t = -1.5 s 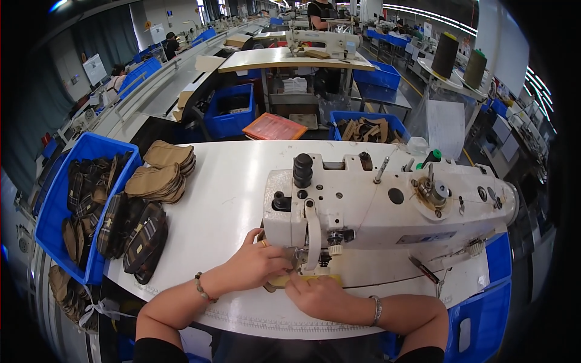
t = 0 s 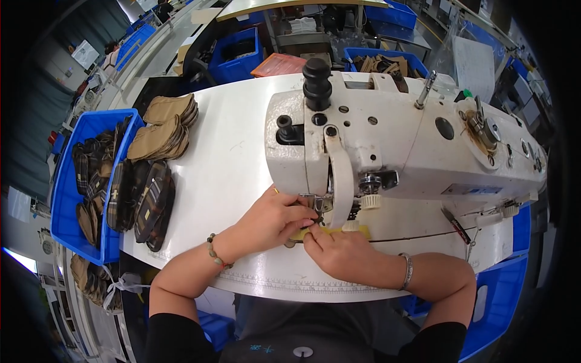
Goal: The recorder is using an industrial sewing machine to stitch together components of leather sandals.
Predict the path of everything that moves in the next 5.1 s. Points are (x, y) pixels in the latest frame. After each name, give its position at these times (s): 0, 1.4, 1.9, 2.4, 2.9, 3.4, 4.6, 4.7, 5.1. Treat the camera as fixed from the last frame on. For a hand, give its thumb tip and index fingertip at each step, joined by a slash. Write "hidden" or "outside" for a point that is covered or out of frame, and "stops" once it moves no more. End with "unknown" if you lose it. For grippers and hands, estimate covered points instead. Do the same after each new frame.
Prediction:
dark plaid fabric piece with tan lining: (304, 211) (284, 182) (277, 180) (278, 180) (275, 182) (272, 182) (263, 192) stops
left hand: (304, 224)/(316, 215) (300, 223)/(307, 203) (293, 217)/(306, 201) (296, 217)/(316, 202) (299, 221)/(314, 202) (294, 214)/(303, 203) (304, 209)/(305, 194) (304, 210)/(306, 195) (302, 219)/(311, 206)
right hand: (321, 249)/(316, 237) (329, 235)/(324, 227) (329, 234)/(325, 225) (326, 232)/(323, 224) (328, 230)/(324, 219) (331, 232)/(327, 224) (324, 207)/(323, 204) (325, 207)/(323, 205) (331, 219)/(324, 207)

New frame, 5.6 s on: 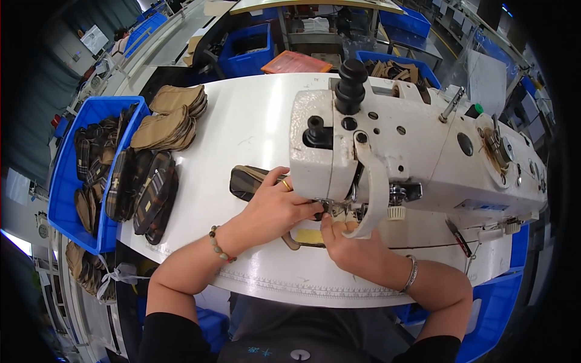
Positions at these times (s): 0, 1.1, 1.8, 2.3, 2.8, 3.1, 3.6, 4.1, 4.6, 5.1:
dark plaid fabric piece with tan lining: (271, 191) (294, 240) (468, 350) hidden hidden hidden hidden hidden hidden hidden
tan oval fabric panel: (159, 128) (159, 128) (159, 128) (159, 128) (164, 126) (158, 130) (263, 214) (262, 219) stops
dark plaid fabric piece: (154, 192) (154, 192) (154, 192) (154, 192) (154, 192) (154, 192) (154, 192) (156, 192) (146, 193) (275, 295)
left hand: (309, 218)/(320, 207) (314, 263)/(325, 263) (310, 209)/(312, 206) (229, 126)/(228, 119) (189, 124)/(185, 126) (187, 120)/(184, 122) (297, 207)/(289, 199) (160, 185)/(154, 179) (143, 186)/(140, 185) (272, 270)/(275, 278)
right hand: (340, 238)/(330, 218) (335, 253)/(335, 255) (411, 287)/(403, 285) (276, 317)/(269, 317) outside outside outside (294, 259)/(286, 222) (297, 258)/(291, 221) (295, 284)/(288, 271)

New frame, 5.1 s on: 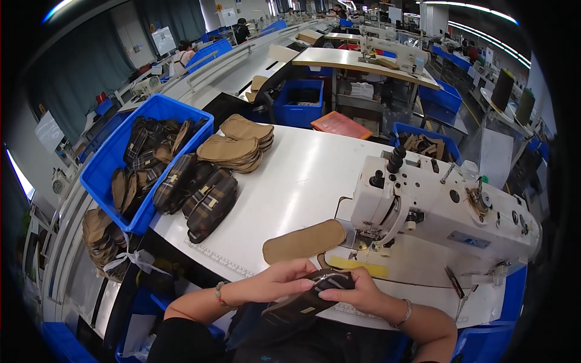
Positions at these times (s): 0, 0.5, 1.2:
left hand: (311, 276)/(309, 285) (320, 282)/(314, 283) (307, 313)/(319, 304)
right hand: (322, 294)/(317, 284) (313, 309)/(314, 301) (318, 299)/(321, 306)

